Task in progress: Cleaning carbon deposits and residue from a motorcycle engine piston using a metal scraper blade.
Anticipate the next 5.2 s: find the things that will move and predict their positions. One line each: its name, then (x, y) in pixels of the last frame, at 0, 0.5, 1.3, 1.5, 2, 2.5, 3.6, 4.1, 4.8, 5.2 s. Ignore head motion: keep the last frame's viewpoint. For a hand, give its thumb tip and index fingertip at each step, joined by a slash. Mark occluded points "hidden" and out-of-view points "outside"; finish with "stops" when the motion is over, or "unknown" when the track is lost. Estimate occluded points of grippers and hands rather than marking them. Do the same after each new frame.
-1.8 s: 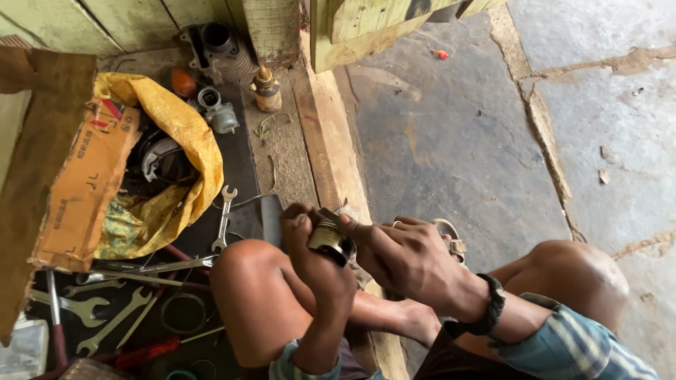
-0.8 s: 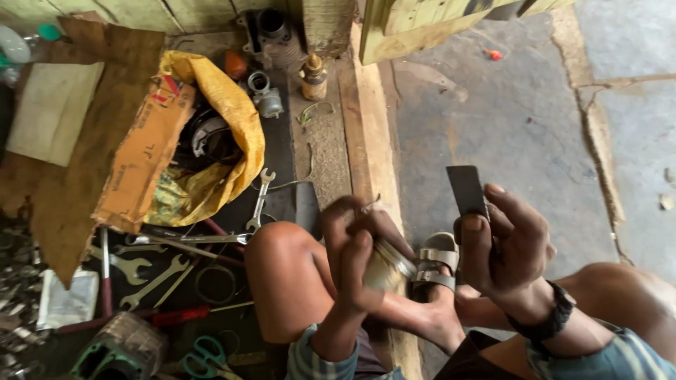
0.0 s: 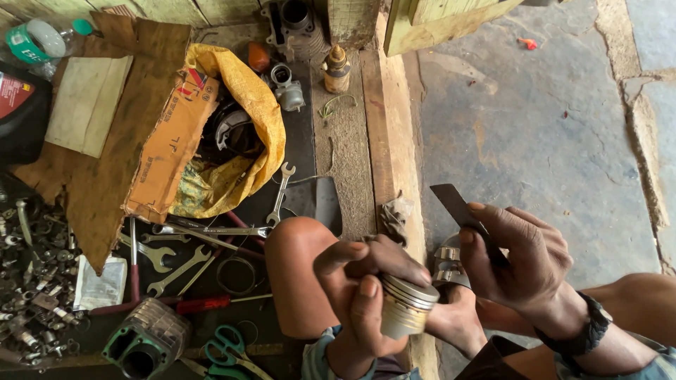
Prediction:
metal engine piston: (405, 306) (388, 298) (355, 238) (367, 213) (405, 288) (419, 302) (408, 260) (400, 255) (377, 243) (394, 244)
flat metal scraper blade: (461, 212) (450, 217) (439, 219) (441, 217) (461, 206) (464, 212) (422, 253) (435, 247) (399, 237) (397, 218)
left hand: (372, 276)/(363, 235) (352, 260)/(352, 225) (293, 232)/(336, 196) (320, 214)/(353, 178) (347, 253)/(413, 256) (380, 265)/(420, 258) (393, 246)/(394, 219) (383, 236)/(380, 203) (359, 217)/(353, 188) (373, 217)/(367, 193)
right hand: (471, 224)/(482, 204) (461, 228)/(470, 210) (452, 234)/(453, 212) (455, 228)/(458, 209) (469, 217)/(482, 196) (473, 227)/(488, 205) (448, 265)/(444, 247) (458, 257)/(457, 237) (427, 259)/(415, 235) (424, 251)/(411, 224)

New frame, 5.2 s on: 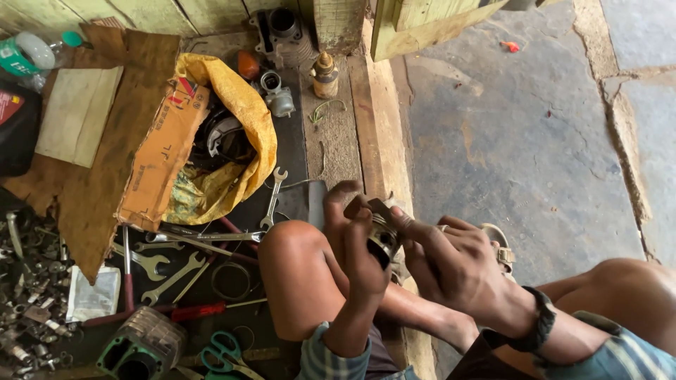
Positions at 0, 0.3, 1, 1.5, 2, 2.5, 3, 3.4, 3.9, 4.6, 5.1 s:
metal engine piston: (381, 239) (375, 229) (381, 231) (373, 229) (363, 224) (377, 227) (351, 219) (384, 234) (360, 227) (374, 227) (357, 220)
left hand: (361, 213)/(354, 190) (357, 207)/(353, 197) (367, 208)/(361, 200) (359, 206)/(349, 197) (355, 204)/(346, 177) (361, 209)/(359, 196) (354, 208)/(349, 197) (341, 209)/(341, 202) (359, 215)/(347, 204) (376, 215)/(357, 201) (359, 204)/(350, 195)
right hand: (410, 244)/(397, 218) (411, 246)/(406, 235) (409, 238)/(401, 220) (410, 238)/(395, 215) (415, 238)/(401, 211) (409, 234)/(398, 211) (403, 244)/(392, 218) (407, 240)/(399, 208) (409, 250)/(397, 221) stops

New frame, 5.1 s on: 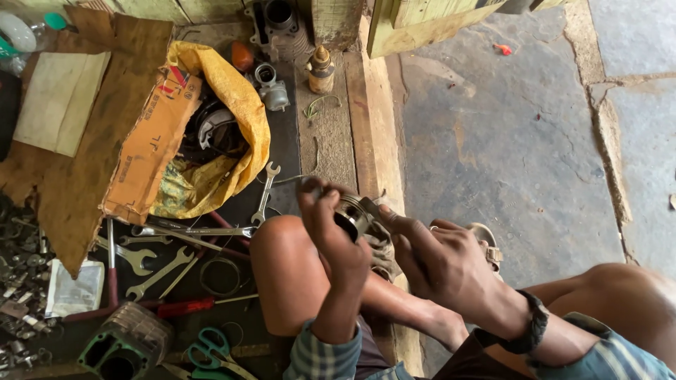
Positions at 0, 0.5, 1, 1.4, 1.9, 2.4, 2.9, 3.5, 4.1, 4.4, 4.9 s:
metal engine piston: (352, 218) (388, 230) (358, 218) (372, 226) (372, 224) (356, 219) (406, 282) (415, 318) (390, 288) (388, 283) (342, 261)
flat metal scraper blade: (372, 209) (386, 199) (376, 209) (390, 208) (384, 206) (374, 210) (544, 158) (488, 192) (476, 215) (489, 201) (445, 184)
dirty grey rag: (380, 249) (380, 249) (380, 249) (380, 249) (380, 249) (380, 249) (380, 249) (380, 249) (380, 249) (380, 249) (380, 235)
left hand: (354, 203)/(345, 193) (369, 200)/(359, 177) (346, 196)/(335, 170) (364, 199)/(347, 157) (352, 203)/(352, 189) (351, 207)/(342, 196) (388, 244)/(388, 223) (389, 271)/(399, 247) (364, 239)/(384, 227) (358, 233)/(379, 223) (311, 221)/(328, 211)
right hand: (403, 238)/(393, 220) (409, 229)/(401, 208) (407, 234)/(396, 214) (413, 233)/(400, 207) (407, 234)/(397, 206) (400, 239)/(394, 218) (543, 194)/(559, 162) (494, 209)/(520, 181) (483, 225)/(511, 197) (474, 213)/(488, 190) (382, 235)/(385, 233)

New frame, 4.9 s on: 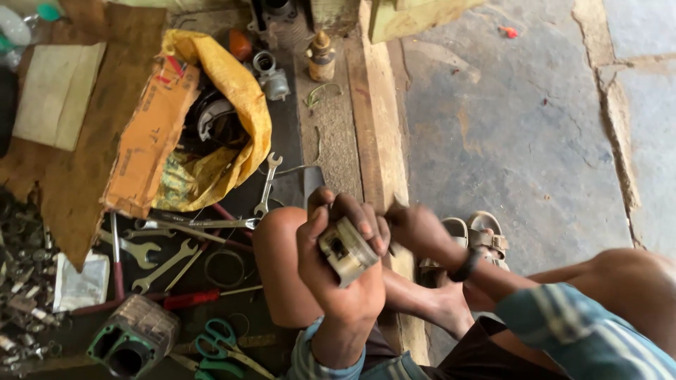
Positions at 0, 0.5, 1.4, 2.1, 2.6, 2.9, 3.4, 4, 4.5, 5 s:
metal engine piston: (348, 250) (423, 232) (381, 259) (401, 272) (428, 306) (421, 295) (396, 267) (387, 228) (393, 219) (382, 216)
flat metal scraper blade: (453, 170) (414, 155) (416, 199) (399, 189) (403, 192) (402, 193) (403, 192) (424, 215) (414, 200) (392, 190)
dirty grey rag: (387, 224) (375, 189) (431, 223) (391, 177) (371, 171) stops
left hand: (316, 210)/(333, 200) (406, 203)/(410, 201) (317, 219)/(369, 199) (331, 225)/(390, 212) (342, 280)/(402, 240) (337, 263)/(401, 232) (329, 219)/(388, 207) (329, 199)/(369, 189) (360, 195)/(375, 189) (358, 195)/(367, 186)
right hand: (389, 223)/(392, 221) (414, 176)/(400, 161) (426, 208)/(426, 193) (408, 209)/(402, 191) (413, 208)/(403, 188) (412, 211)/(402, 189) (414, 213)/(401, 186) (442, 235)/(443, 193) (428, 226)/(426, 174) (407, 231)/(397, 188)

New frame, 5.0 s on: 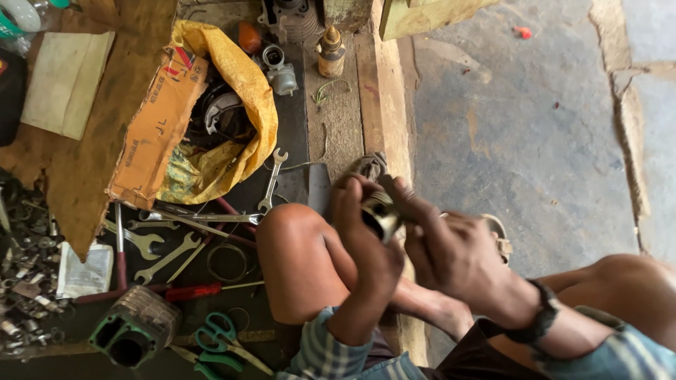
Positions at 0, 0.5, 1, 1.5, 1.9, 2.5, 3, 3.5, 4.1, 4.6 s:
metal engine piston: (380, 215) (350, 205) (353, 198) (367, 200) (345, 194) (375, 202) (386, 207) (380, 211) (353, 203) (381, 208)
flat metal scraper blade: (392, 190) (371, 198) (377, 195) (391, 193) (382, 216) (391, 189) (390, 180) (385, 191) (374, 197) (389, 181)
left hand: (357, 194)/(366, 185) (345, 190)/(338, 181) (371, 210)/(334, 176) (368, 194)/(345, 168) (308, 177)/(323, 171) (373, 188)/(359, 174) (373, 183)/(362, 169) (373, 198)/(355, 185) (352, 195)/(341, 187) (354, 192)/(370, 190)
right hand: (406, 232)/(397, 188) (398, 235)/(390, 193) (406, 230)/(395, 187) (413, 223)/(396, 184) (407, 239)/(389, 199) (412, 218)/(400, 175) (412, 215)/(396, 172) (412, 223)/(398, 184) (403, 227)/(392, 186) (408, 219)/(399, 175)

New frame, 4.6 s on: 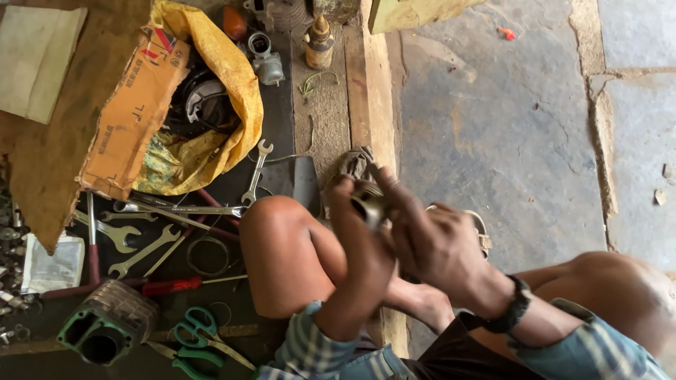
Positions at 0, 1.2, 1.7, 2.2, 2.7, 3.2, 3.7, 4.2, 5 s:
metal engine piston: (369, 205) (355, 190) (386, 200) (364, 190) (383, 199) (349, 185) (374, 193) (359, 188) (377, 206)
flat metal scraper blade: (379, 177) (372, 184) (391, 166) (383, 181) (399, 181) (373, 191) (388, 182) (373, 179) (389, 181)
left hand: (342, 189)/(358, 187) (322, 172)/(344, 169) (367, 176)/(373, 171) (343, 167)/(346, 158) (369, 169)/(357, 145) (333, 164)/(330, 159) (350, 169)/(347, 155) (334, 169)/(335, 158) (363, 169)/(341, 130)
right hand: (397, 216)/(389, 172) (396, 219)/(391, 175) (405, 206)/(393, 163) (405, 211)/(391, 166) (418, 209)/(402, 163) (396, 224)/(386, 180) (405, 211)/(394, 168) (399, 214)/(388, 172) (406, 213)/(394, 165)

